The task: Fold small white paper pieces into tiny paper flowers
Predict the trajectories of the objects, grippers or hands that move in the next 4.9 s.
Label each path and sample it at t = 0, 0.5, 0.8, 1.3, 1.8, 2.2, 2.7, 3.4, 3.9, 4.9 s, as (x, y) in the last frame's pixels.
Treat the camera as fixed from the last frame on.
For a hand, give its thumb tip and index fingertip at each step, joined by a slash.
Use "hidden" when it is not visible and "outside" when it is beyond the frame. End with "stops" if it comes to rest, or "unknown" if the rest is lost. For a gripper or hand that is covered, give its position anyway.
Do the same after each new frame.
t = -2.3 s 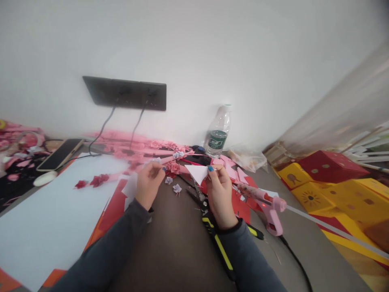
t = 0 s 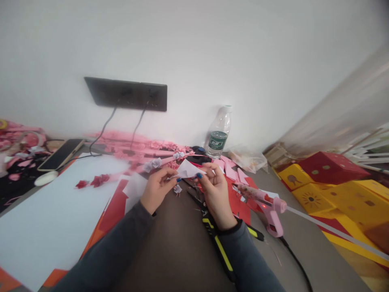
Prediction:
small white paper piece: (187, 170) (187, 175) (184, 177) (187, 178) (185, 177) (184, 175) (184, 179) (182, 180) stops
left hand: (180, 178)/(177, 176) (179, 181)/(187, 182) (180, 179)/(176, 170) (184, 183)/(184, 179) (186, 183)/(186, 180) (184, 180)/(182, 174) (188, 185)/(182, 194) (186, 185)/(187, 189) stops
right hand: (198, 173)/(202, 168) (193, 177)/(193, 175) (190, 178)/(191, 178) (187, 180)/(191, 182) (189, 177)/(190, 181) (189, 177)/(191, 182) (187, 178)/(188, 186) (191, 177)/(198, 177) (189, 180)/(191, 177) (189, 179)/(188, 175)

